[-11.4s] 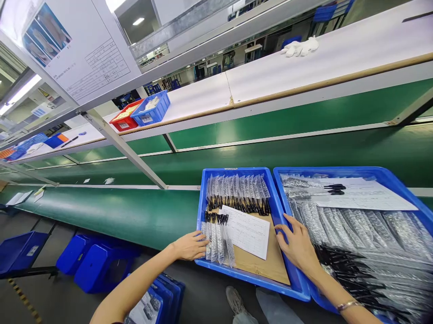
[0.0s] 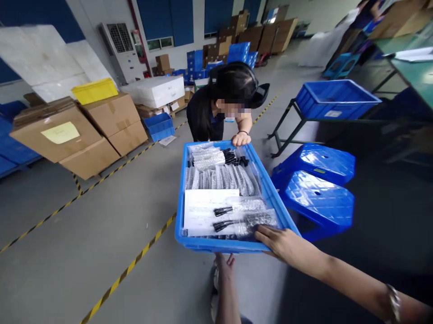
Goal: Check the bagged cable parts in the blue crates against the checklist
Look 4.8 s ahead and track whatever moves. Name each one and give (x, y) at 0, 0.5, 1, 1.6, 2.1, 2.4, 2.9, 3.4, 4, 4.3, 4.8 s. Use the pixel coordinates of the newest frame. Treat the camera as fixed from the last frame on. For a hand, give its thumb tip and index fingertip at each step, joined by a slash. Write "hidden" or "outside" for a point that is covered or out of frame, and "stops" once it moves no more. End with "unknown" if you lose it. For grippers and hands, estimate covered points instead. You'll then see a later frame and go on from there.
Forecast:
stack of blue crates with bagged cables and checklist: (227, 196) (201, 145) (206, 116) (217, 97) (229, 86) (236, 69) (247, 73) (257, 67) (268, 62) (272, 61) (277, 57)
left hand: (220, 243)/(225, 245) (203, 180)/(206, 181) (198, 144)/(202, 145) (205, 119)/(210, 121) (217, 105)/(219, 109) unknown
right hand: (261, 244)/(255, 238) (220, 155)/(218, 155) (210, 117)/(209, 117) (216, 93)/(216, 94) (228, 81)/(228, 82) (236, 75)/(236, 75) (247, 68)/(246, 69) (259, 61)/(258, 61) (269, 56)/(268, 57) (275, 53)/(274, 55) (280, 50)/(279, 51)

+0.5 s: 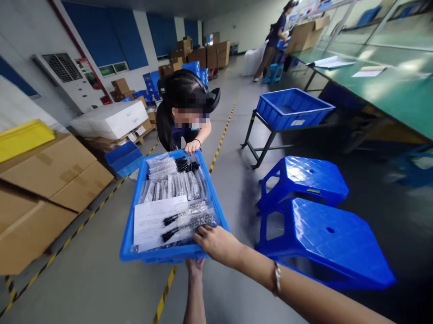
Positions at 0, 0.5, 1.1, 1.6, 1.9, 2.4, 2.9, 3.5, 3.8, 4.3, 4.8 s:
stack of blue crates with bagged cables and checklist: (173, 205) (173, 151) (181, 123) (191, 108) (194, 92) (205, 93) (213, 87) (220, 81) (223, 80) (226, 76) (230, 72)
left hand: (188, 253)/(192, 248) (172, 185)/(177, 185) (175, 147)/(180, 148) (184, 129)/(188, 131) unknown
right hand: (202, 245)/(200, 243) (176, 159)/(176, 159) (179, 122)/(179, 123) (189, 105)/(189, 106) (196, 97)/(195, 98) (204, 89)/(203, 90) (212, 81)/(212, 82) (220, 76)/(219, 77) (224, 73)/(223, 75) (226, 70)/(226, 71) (230, 67)/(229, 68)

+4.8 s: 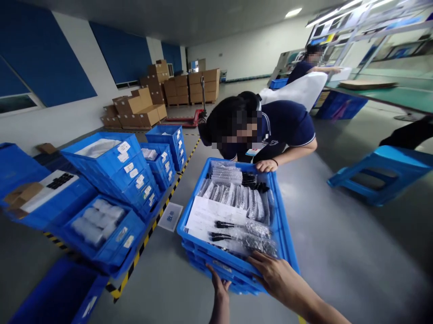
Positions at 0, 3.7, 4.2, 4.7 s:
stack of blue crates with bagged cables and checklist: (235, 221) hidden hidden (187, 116)

